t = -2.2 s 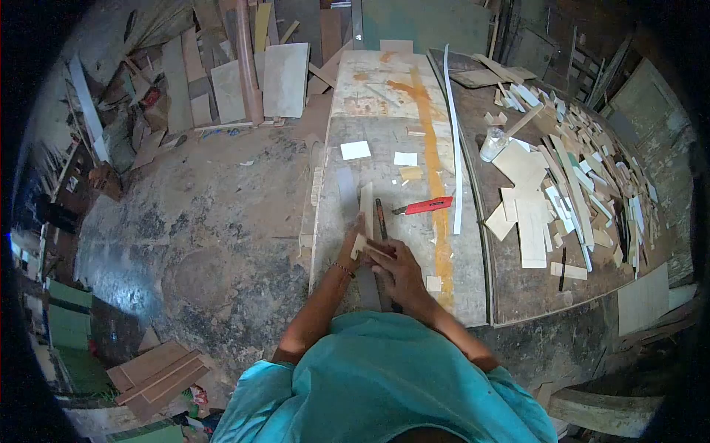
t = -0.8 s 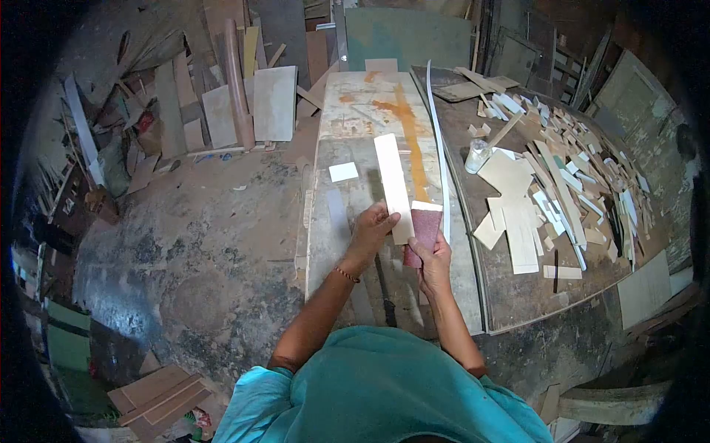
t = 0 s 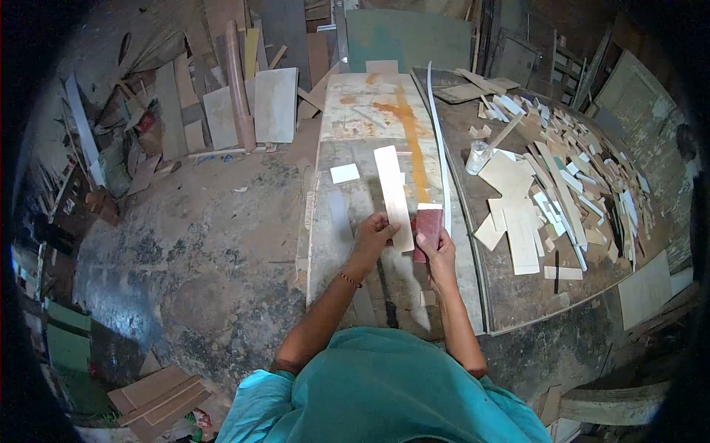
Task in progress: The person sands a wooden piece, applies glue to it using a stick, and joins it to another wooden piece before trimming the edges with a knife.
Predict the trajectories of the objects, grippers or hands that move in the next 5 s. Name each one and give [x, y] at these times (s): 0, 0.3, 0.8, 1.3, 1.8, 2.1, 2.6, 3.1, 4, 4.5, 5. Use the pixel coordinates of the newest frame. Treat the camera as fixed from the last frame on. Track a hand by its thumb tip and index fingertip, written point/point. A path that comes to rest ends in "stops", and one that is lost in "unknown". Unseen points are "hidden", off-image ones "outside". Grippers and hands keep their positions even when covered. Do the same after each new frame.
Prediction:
light plywood strip: [394, 198] [388, 202] [389, 204] [403, 259] [392, 252] [383, 249] [385, 262] [379, 257] [394, 259] [368, 243] [365, 253]
sanding block with maroon sandpaper: [428, 231] [417, 236] [420, 239] [421, 239] [417, 232] [417, 241] [404, 219] [394, 240] [415, 239] [408, 240] [397, 237]
left hand: [400, 223]/[400, 222] [392, 223]/[394, 224] [396, 230]/[394, 232] [389, 240]/[399, 234] [389, 235]/[385, 242] [377, 222]/[381, 232] [382, 235]/[385, 230] [372, 232]/[377, 233] [398, 236]/[391, 235] [377, 232]/[378, 231] [382, 251]/[375, 230]
right hand: [421, 233]/[424, 223] [421, 234]/[415, 225] [413, 244]/[415, 231] [416, 236]/[414, 232] [411, 234]/[413, 224] [421, 246]/[419, 228] [401, 224]/[402, 204] [395, 245]/[391, 226] [428, 234]/[415, 225] [421, 238]/[408, 231] [401, 241]/[399, 229]

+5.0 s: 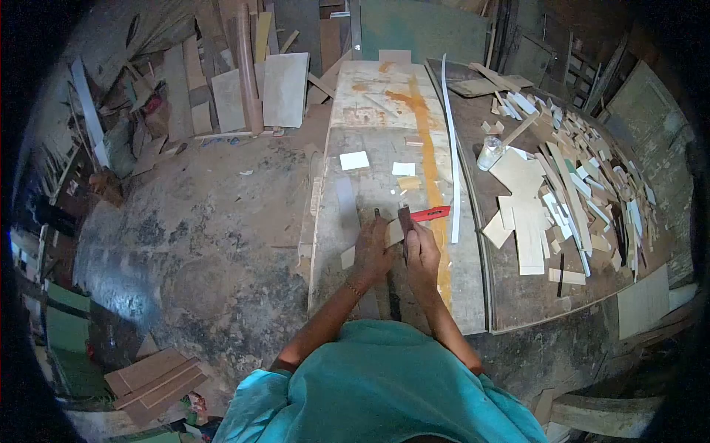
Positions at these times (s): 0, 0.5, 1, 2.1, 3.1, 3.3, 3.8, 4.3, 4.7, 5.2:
light plywood strip: [373, 244] [348, 253] [343, 254] [342, 259] [353, 273] [341, 268] [340, 270] [348, 272] [345, 273] [353, 275]
sanding block with maroon sandpaper: [407, 229] [397, 249] [392, 250] [385, 259] [399, 261] [383, 259] [383, 259] [392, 255] [387, 257] [393, 254]
left hand: [391, 242]/[384, 220] [370, 249]/[368, 243] [366, 249]/[363, 251] [366, 251]/[362, 251] [375, 267]/[369, 265] [367, 262]/[363, 259] [364, 264]/[361, 264] [370, 269]/[366, 265] [370, 266]/[363, 265] [377, 271]/[371, 268]
right hand: [411, 234]/[410, 221] [398, 252]/[397, 237] [392, 254]/[393, 240] [386, 259]/[389, 246] [392, 251]/[393, 241] [384, 259]/[388, 256] [384, 261]/[385, 250] [388, 253]/[388, 242] [387, 255]/[386, 248] [391, 248]/[390, 240]

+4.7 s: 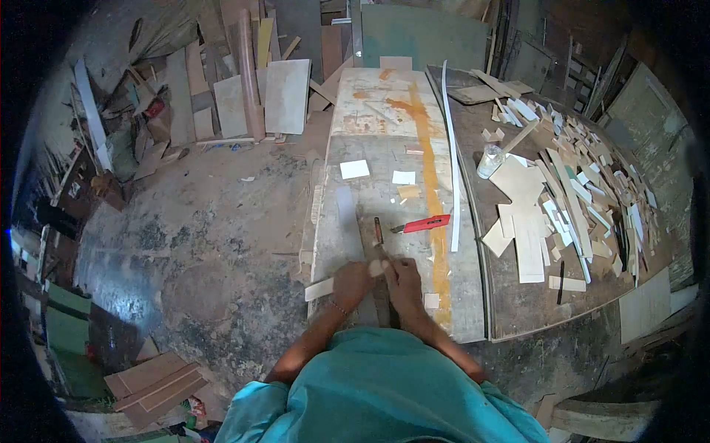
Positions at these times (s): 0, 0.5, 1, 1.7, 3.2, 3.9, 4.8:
light plywood strip: [345, 281] [352, 284] [352, 284] [344, 284] [342, 284] [351, 280] [377, 276]
sanding block with maroon sandpaper: [386, 267] [392, 264] [392, 262] [385, 266] [385, 268] [391, 260] [417, 239]
left hand: [370, 275]/[363, 274] [376, 280]/[370, 277] [376, 282]/[372, 277] [367, 277]/[363, 276] [366, 276]/[361, 276] [375, 280]/[369, 277] [397, 250]/[400, 260]
right hand: [386, 265]/[385, 257] [390, 258]/[390, 250] [392, 258]/[391, 251] [386, 266]/[385, 254] [385, 268]/[382, 256] [391, 255]/[391, 252] [431, 226]/[414, 233]

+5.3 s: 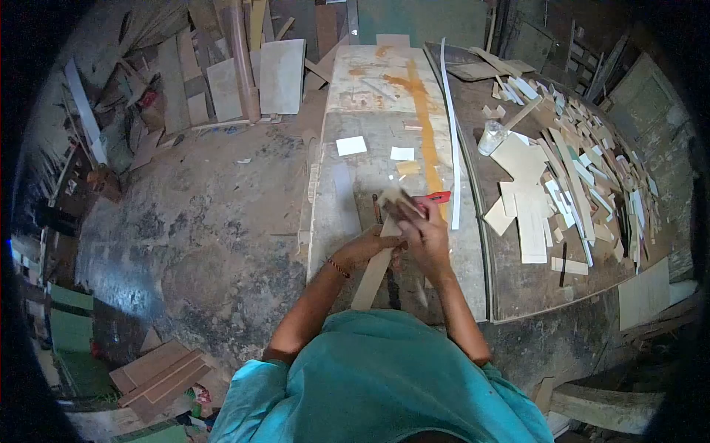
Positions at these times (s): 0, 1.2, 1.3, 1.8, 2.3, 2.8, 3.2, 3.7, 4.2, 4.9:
light plywood strip: [377, 261] [369, 256] [368, 254] [351, 240] [334, 248] [341, 251] [342, 254] [348, 257] stops
sanding block with maroon sandpaper: [404, 209] [406, 216] [396, 215] [404, 217] [377, 233] [379, 229] stops
left hand: [404, 240]/[404, 244] [390, 229]/[391, 238] [392, 229]/[391, 237] [378, 230]/[373, 217] [363, 236]/[361, 226] [371, 244]/[365, 232] [374, 247]/[367, 234] [377, 249]/[375, 233] [373, 250]/[369, 237] [377, 247]/[369, 238]
right hand: [405, 226]/[402, 205] [408, 222]/[408, 203] [399, 222]/[399, 201] [406, 220]/[403, 205] [381, 244]/[378, 227] [383, 237]/[381, 221] stops

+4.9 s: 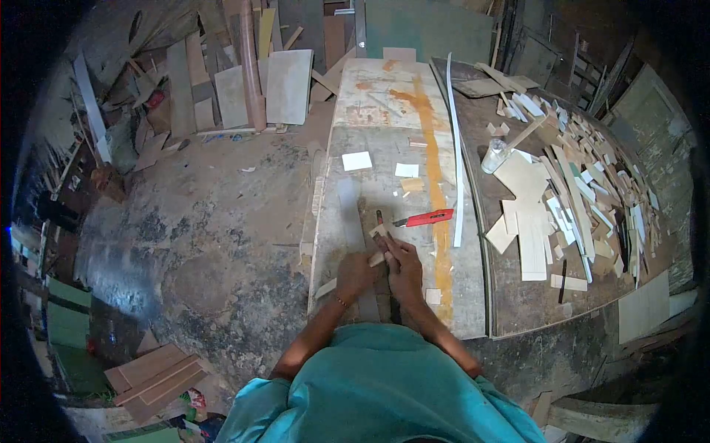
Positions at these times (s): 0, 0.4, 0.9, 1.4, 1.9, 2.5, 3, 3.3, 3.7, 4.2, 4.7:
light plywood strip: [349, 276] [350, 275] [342, 274] [348, 274] [352, 276] [351, 275] [357, 274] [351, 255] [357, 260] [357, 264] [358, 285]
sanding block with maroon sandpaper: [387, 246] [389, 245] [383, 250] [385, 248] [387, 244] [388, 248] [389, 237] [394, 250] [397, 242] [379, 239] [374, 238]
left hand: [380, 263]/[373, 254] [382, 263]/[375, 255] [374, 259]/[368, 253] [378, 264]/[375, 254] [381, 269]/[380, 257] [378, 261]/[372, 256] [383, 261]/[377, 260] [373, 247]/[367, 246] [383, 249]/[379, 254] [380, 254]/[373, 254] [384, 260]/[371, 238]
right hand: [388, 254]/[387, 238] [389, 254]/[387, 237] [385, 261]/[384, 243] [385, 258]/[385, 242] [390, 252]/[389, 237] [389, 259]/[386, 242] [390, 252]/[389, 234] [395, 259]/[397, 243] [397, 246]/[399, 231] [378, 255]/[379, 236] [374, 257]/[368, 238]

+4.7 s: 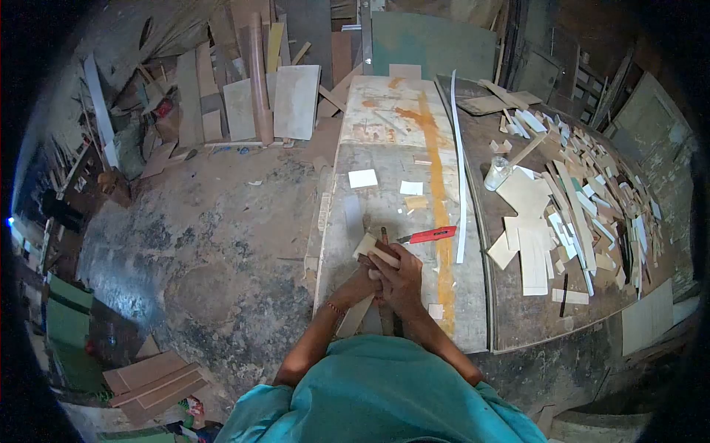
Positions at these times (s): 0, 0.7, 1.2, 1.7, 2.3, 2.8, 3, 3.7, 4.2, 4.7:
light plywood strip: [363, 299] [357, 295] [359, 295] [364, 297] [364, 272] [348, 276] [333, 263] [369, 247] [355, 251] [345, 262]
sanding block with maroon sandpaper: [378, 254] [394, 254] [394, 254] [390, 254] [415, 260] [389, 253] [392, 277] [416, 259] [406, 257] [382, 247]
left hand: [388, 275]/[376, 254] [387, 280]/[384, 271] [388, 280]/[385, 275] [394, 286]/[390, 270] [382, 271]/[373, 258] [379, 274]/[374, 264] [366, 261]/[362, 249] [350, 241]/[320, 222] [362, 225]/[365, 231] [377, 242]/[367, 238]
right hand: [378, 272]/[373, 254] [391, 273]/[390, 253] [390, 273]/[388, 255] [388, 271]/[386, 255] [419, 259]/[412, 252] [391, 260]/[392, 246] [397, 272]/[393, 262] [404, 269]/[406, 256] [399, 264]/[398, 261] [386, 259]/[388, 237]

